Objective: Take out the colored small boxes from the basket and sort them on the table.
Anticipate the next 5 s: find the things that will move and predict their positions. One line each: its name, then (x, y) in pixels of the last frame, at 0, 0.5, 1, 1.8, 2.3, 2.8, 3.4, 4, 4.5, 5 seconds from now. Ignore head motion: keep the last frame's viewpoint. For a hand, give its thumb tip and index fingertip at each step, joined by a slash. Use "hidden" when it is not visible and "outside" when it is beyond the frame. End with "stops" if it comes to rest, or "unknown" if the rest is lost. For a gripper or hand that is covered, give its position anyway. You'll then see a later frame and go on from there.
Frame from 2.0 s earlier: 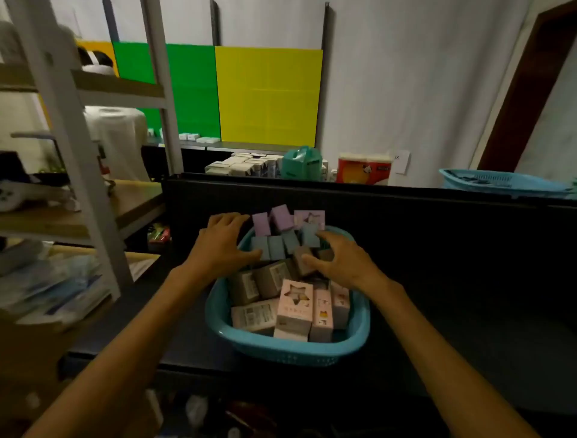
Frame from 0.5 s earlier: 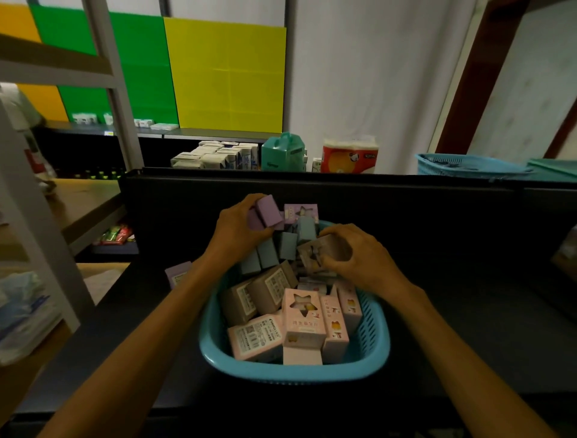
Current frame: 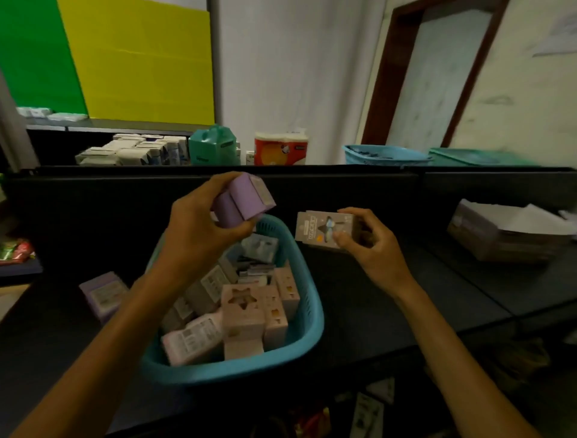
pair of purple small boxes: (243, 200) (423, 240) (436, 259) (430, 247) (425, 247) stops
bunch of brown star-window boxes: (325, 229) (460, 261) (474, 260) (442, 242) (445, 238) stops
purple small box: (106, 295) (106, 295) (106, 295) (106, 295) (106, 295) (106, 295) (106, 295) (116, 283) (178, 224) (194, 230)
left hand: (257, 224)/(244, 173) (436, 261)/(432, 213) (450, 274)/(441, 242) (450, 260)/(434, 228) (437, 262)/(415, 230) (347, 273)/(321, 235) (124, 296)/(98, 259) (130, 298)/(118, 265) (186, 232)/(184, 198) (209, 265)/(200, 201)
right hand: (336, 236)/(340, 214) (482, 268)/(483, 250) (494, 263)/(497, 248) (457, 251)/(457, 228) (457, 250)/(448, 227) (373, 266)/(362, 237) (234, 266)/(228, 238) (235, 251)/(231, 226) (248, 242)/(249, 216) (251, 259)/(251, 225)

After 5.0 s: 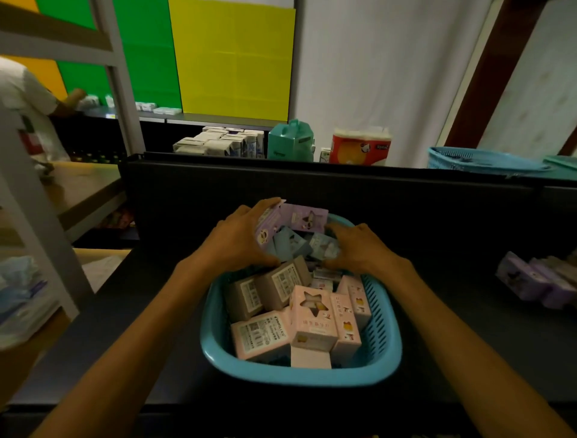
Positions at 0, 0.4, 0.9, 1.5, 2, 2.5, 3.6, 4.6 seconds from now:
purple small box: (270, 224) (268, 232) (269, 221) (270, 219) (262, 209) (263, 207) (535, 284) (517, 293)
purple small box: (306, 219) (306, 219) (306, 219) hidden hidden (311, 227) outside outside
blue small box: (325, 247) (328, 241) (328, 213) (311, 225) (311, 223) (329, 212) outside outside
blue small box: (258, 254) (258, 254) (271, 247) hidden hidden hidden (572, 322) (513, 264)
left hand: (280, 262)/(279, 196) (269, 275)/(281, 200) (275, 259)/(278, 192) (276, 250)/(276, 190) (270, 242)/(263, 179) (270, 242)/(263, 176) outside outside
right hand: (320, 261)/(324, 226) (321, 257)/(327, 228) (325, 222)/(336, 203) (314, 249)/(320, 225) (311, 246)/(316, 220) (315, 234)/(330, 207) outside outside

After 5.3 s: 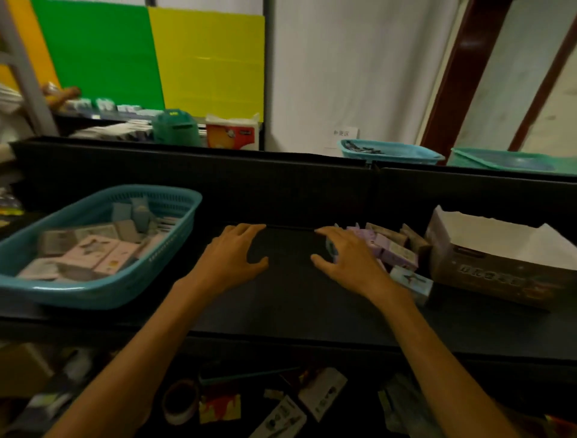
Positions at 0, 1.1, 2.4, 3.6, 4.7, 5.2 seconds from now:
blue small box: hidden (123, 207) (153, 186) (327, 251) (412, 224) (413, 224)
blue small box: hidden (108, 208) (133, 194) (297, 260) (396, 227) (401, 221)
brown small box: (97, 234) (97, 234) (103, 235) (236, 231) (365, 220) (371, 223)
brown small box: (57, 242) (57, 242) (70, 252) (229, 226) hidden hidden
left hand: (271, 255)/(266, 216) (99, 211)/(101, 181) (105, 238)/(121, 221) (229, 242)/(241, 188) (369, 229)/(361, 201) (376, 227)/(372, 200)
right hand: (312, 255)/(316, 225) (128, 210)/(146, 188) (139, 205)/(164, 176) (300, 271)/(332, 231) (397, 234)/(419, 213) (398, 228)/(412, 204)

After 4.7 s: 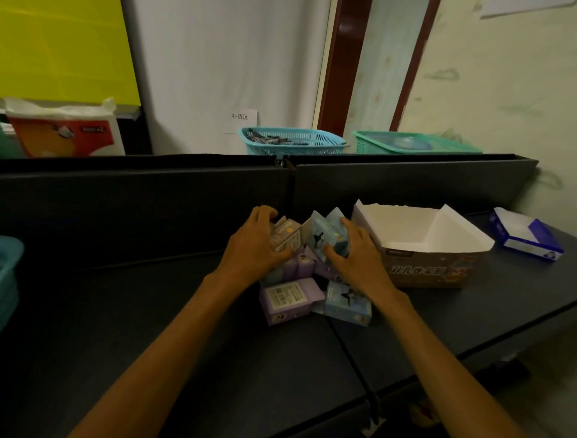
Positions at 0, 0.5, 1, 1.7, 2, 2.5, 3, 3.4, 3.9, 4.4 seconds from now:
left hand: (294, 248)/(279, 213) (302, 245)/(291, 210) (267, 283)/(253, 235) outside outside outside outside outside outside outside
right hand: (325, 246)/(343, 215) (326, 239)/(335, 206) (308, 270)/(302, 239) (87, 377)/(89, 310) outside outside outside outside outside outside

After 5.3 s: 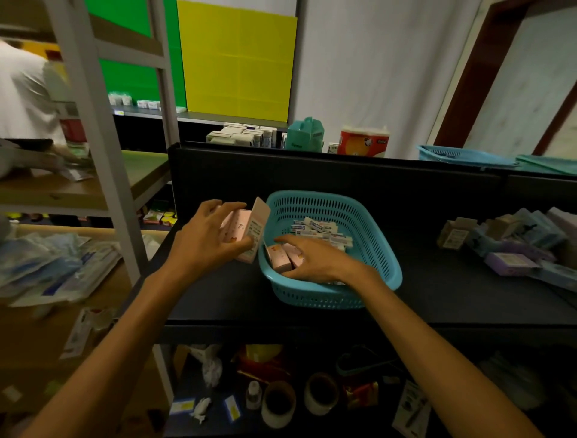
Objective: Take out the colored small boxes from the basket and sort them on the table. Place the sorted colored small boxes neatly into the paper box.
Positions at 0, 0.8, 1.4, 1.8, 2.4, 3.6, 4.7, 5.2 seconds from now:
bunch of pink star-window boxes: (245, 229) (321, 205) (525, 256) (512, 256) (492, 251) (475, 252) stops
pink star-window box: (294, 255) (383, 219) outside (574, 252) (542, 239) (571, 247) (571, 247) (562, 248)
pink star-window box: (279, 257) (367, 214) outside (564, 245) (538, 232) (572, 285) stops
left hand: (249, 238)/(241, 198) (324, 221)/(316, 177) (524, 267)/(517, 227) (517, 265)/(502, 233) (502, 266)/(483, 235) outside outside (560, 256)/(545, 230)
right hand: (277, 275)/(272, 237) (362, 232)/(371, 198) outside (562, 255)/(568, 232) (536, 240)/(537, 215) outside outside (576, 232)/(568, 215)

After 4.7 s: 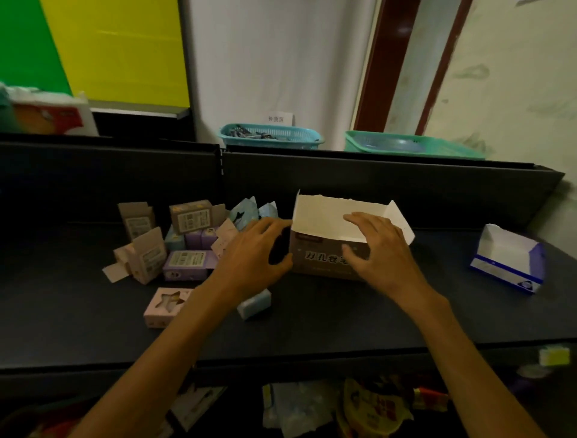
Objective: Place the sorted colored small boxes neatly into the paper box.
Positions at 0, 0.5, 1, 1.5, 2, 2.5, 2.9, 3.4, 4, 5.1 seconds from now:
blue small box: (269, 213) (268, 220) (272, 224) (271, 224) (271, 230) (333, 186) (352, 195) (348, 213) (340, 207) (326, 219)
pink star-window box: (226, 238) (231, 247) (243, 251) (250, 255) (222, 237) (264, 183) (326, 188) (316, 212) (305, 218) (304, 217)
left hand: (293, 253)/(292, 214) (227, 259)/(227, 224) (238, 257)/(239, 230) (237, 256)/(233, 226) (219, 240)/(222, 217) (266, 185)/(264, 159) (329, 190)/(325, 164) (316, 214)/(320, 187) (309, 210)/(312, 189) (289, 208)/(282, 179)
right hand: (342, 246)/(345, 213) (256, 225)/(263, 203) (262, 223)/(278, 209) (259, 225)/(277, 205) (264, 229)/(276, 215) (332, 194)/(342, 174) (354, 204)/(354, 177) (352, 222)/(348, 200) (343, 216)/(342, 195) (327, 203)/(328, 183)

